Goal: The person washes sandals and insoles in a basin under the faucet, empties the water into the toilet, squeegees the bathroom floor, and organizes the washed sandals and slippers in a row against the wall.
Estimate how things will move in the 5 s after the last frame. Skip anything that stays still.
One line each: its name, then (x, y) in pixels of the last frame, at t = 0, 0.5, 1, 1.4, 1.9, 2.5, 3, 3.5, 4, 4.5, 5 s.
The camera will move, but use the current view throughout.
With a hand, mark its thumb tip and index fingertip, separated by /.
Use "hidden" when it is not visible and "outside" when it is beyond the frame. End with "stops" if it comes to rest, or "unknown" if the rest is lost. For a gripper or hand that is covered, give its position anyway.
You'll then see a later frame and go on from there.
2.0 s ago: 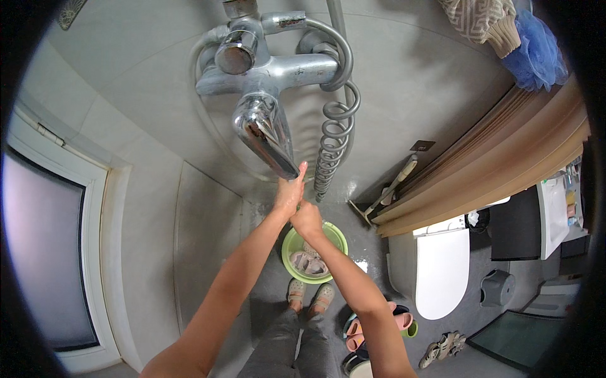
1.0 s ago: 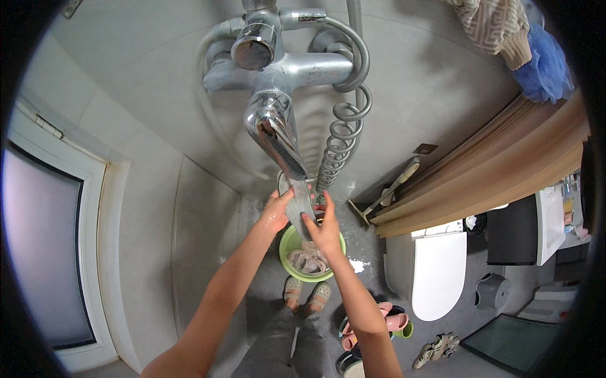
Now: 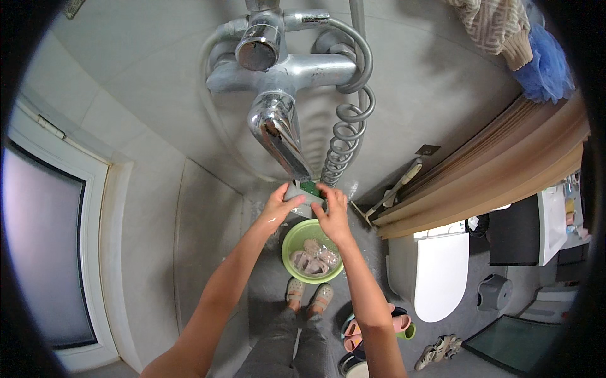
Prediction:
grey and green insole: (303, 198) (307, 193) (305, 200) (301, 198) (299, 207) (301, 199) (297, 203) (294, 207) (300, 195) (292, 188) (301, 189)
green and grey insole: (309, 189) (306, 193) (304, 199) (303, 203) (301, 209) (301, 199) (301, 198) (301, 196) (300, 195) (290, 187) (301, 189)
left hand: (302, 195)/(303, 188) (298, 184)/(298, 181) (313, 185)/(322, 179) (317, 167)/(311, 176) (306, 184)/(310, 178) (318, 183)/(321, 175) (307, 173)/(310, 173) (293, 186)/(299, 174) (285, 182)/(300, 182) (280, 188)/(297, 194) (304, 199)/(299, 180)
right hand: (313, 205)/(319, 185) (300, 208)/(306, 198) (299, 209)/(298, 211) (285, 198)/(290, 199) (295, 209)/(291, 214) (292, 205)/(289, 211) (287, 205)/(296, 208) (296, 202)/(289, 203) (314, 201)/(311, 208) (302, 182)/(302, 198) (311, 167)/(308, 185)

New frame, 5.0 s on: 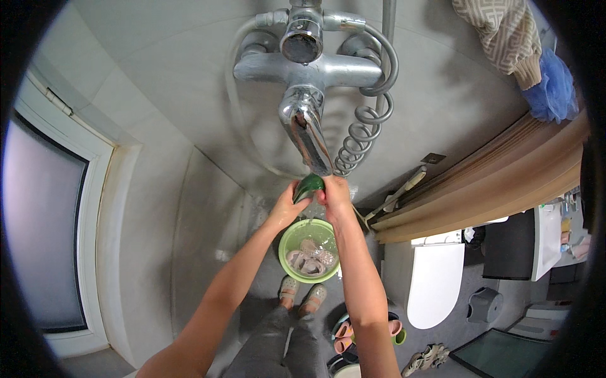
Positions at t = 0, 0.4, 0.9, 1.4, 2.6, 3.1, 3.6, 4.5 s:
grey and green insole: (308, 186) (300, 199) (309, 195) (311, 203) (316, 198) (318, 236) (349, 322) (362, 335)
green and grey insole: (308, 186) (307, 191) (306, 198) (306, 204) hidden (315, 235) (334, 293) (355, 357)
left hand: (309, 196)/(305, 177) (305, 201)/(304, 186) (305, 190)/(305, 176) (290, 176)/(325, 171) (325, 186)/(329, 184) (326, 223)/(329, 222) (357, 313)/(356, 309) (318, 306)/(318, 303)
right hand: (320, 165)/(315, 182) (305, 192)/(307, 177) (303, 199)/(306, 187) (311, 199)/(306, 213) (294, 207)/(301, 213) (303, 235)/(312, 237) (352, 321)/(349, 318) (348, 334)/(352, 332)

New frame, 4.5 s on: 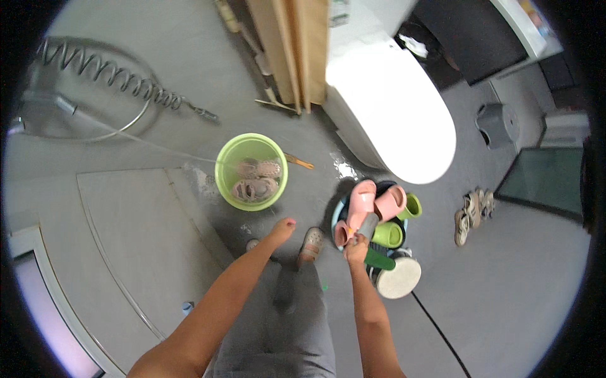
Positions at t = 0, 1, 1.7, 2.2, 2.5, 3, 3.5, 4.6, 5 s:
pale pink strap sandal: (255, 190) (243, 174) (247, 176) (250, 179) (247, 176) (242, 170) (258, 169) (223, 178) (239, 179)
pale pink strap sandal: (259, 169) (269, 173) (267, 159) (261, 162) (260, 161) (259, 160) (266, 162) (259, 155) (260, 167)
left hand: (294, 225)/(294, 221) (254, 173)/(257, 173) (244, 174)/(238, 166) (259, 174)/(247, 168) (273, 177)/(264, 172) (254, 173)/(237, 168) (266, 174)/(251, 168) (236, 177)/(219, 186) (251, 177)/(234, 182)
right hand: (351, 236)/(356, 231) (268, 176)/(274, 166) (264, 160)/(269, 136) (264, 170)/(266, 151) (281, 174)/(280, 165) (259, 163)/(263, 142) (266, 168)/(270, 147) (258, 161)/(260, 140) (261, 173)/(260, 153)

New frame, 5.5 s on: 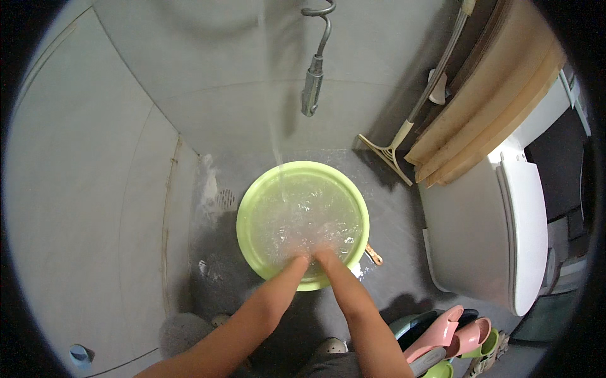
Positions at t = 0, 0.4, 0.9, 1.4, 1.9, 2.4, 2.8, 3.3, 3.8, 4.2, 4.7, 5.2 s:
pale pink strap sandal: (279, 225) (288, 228) (278, 222) (272, 222) (265, 221) (240, 0) outside outside outside outside outside (218, 15)
pale pink strap sandal: (317, 224) (317, 228) (324, 222) (322, 223) (321, 223) (422, 64) hidden outside outside outside outside outside
left hand: (305, 239)/(292, 233) (299, 232)/(273, 216) (291, 228)/(263, 216) (279, 236)/(269, 231) (284, 233)/(240, 212) (280, 71)/outside outside outside outside outside outside outside/(225, 5)
right hand: (309, 240)/(316, 232) (307, 236)/(328, 212) (314, 232)/(335, 202) (295, 239)/(299, 227) (307, 240)/(339, 211) (394, 91)/(463, 56) unknown

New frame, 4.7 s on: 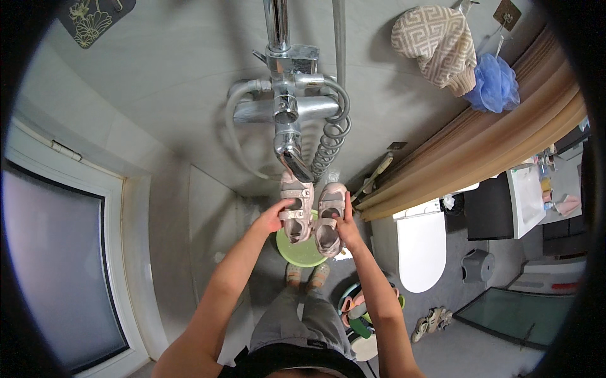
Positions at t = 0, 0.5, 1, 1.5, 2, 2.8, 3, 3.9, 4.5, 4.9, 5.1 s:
pale pink strap sandal: (296, 206) (285, 213) (280, 204) (283, 213) (287, 209) (267, 190) (264, 183) (290, 174) (279, 175) (306, 179) (309, 186)
pale pink strap sandal: (330, 218) (314, 211) (307, 208) (308, 215) (310, 211) (309, 211) (308, 215) (316, 214) (309, 212) (326, 220) (325, 229)
left hand: (295, 200)/(302, 199) (286, 195)/(281, 196) (287, 181)/(281, 183) (289, 186)/(287, 178) (281, 188)/(276, 179) (289, 174)/(282, 183) (290, 175)/(284, 183) (315, 180)/(312, 174) (302, 175)/(301, 173) (278, 171)/(278, 171) (305, 176)/(304, 179)
right hand: (336, 213)/(349, 191) (303, 194)/(311, 185) (299, 180)/(306, 177) (300, 188)/(303, 191) (301, 191)/(304, 192) (298, 191)/(315, 175) (296, 187)/(313, 176) (303, 199)/(325, 178) (301, 194)/(318, 178) (330, 190)/(330, 186) (323, 207)/(334, 188)

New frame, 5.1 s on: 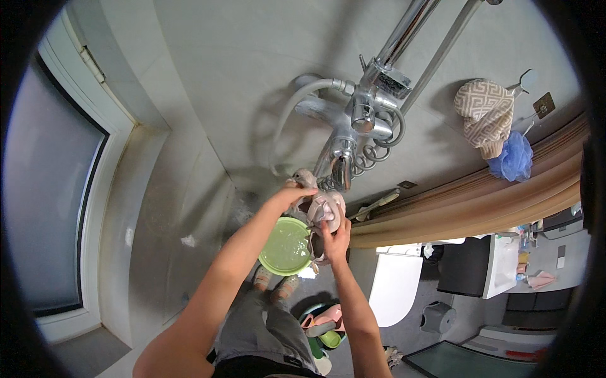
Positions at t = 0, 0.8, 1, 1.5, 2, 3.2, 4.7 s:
pale pink strap sandal: (316, 197) (321, 203) (315, 194) (302, 198) (314, 207) (317, 194) (288, 206)
pale pink strap sandal: (320, 242) (315, 244) (323, 240) (320, 244) (323, 253) (317, 243) (328, 227)
left hand: (315, 186)/(312, 189) (313, 174)/(310, 180) (305, 208)/(300, 195) (275, 170)/(277, 176) (298, 189)/(292, 178) (300, 184)/(300, 178) (297, 201)/(290, 183)
right hand: (325, 221)/(340, 206) (332, 220)/(340, 210) (338, 211)/(332, 209) (330, 211)/(325, 207) (335, 226)/(334, 218) (331, 216)/(335, 208) (343, 250)/(344, 235)

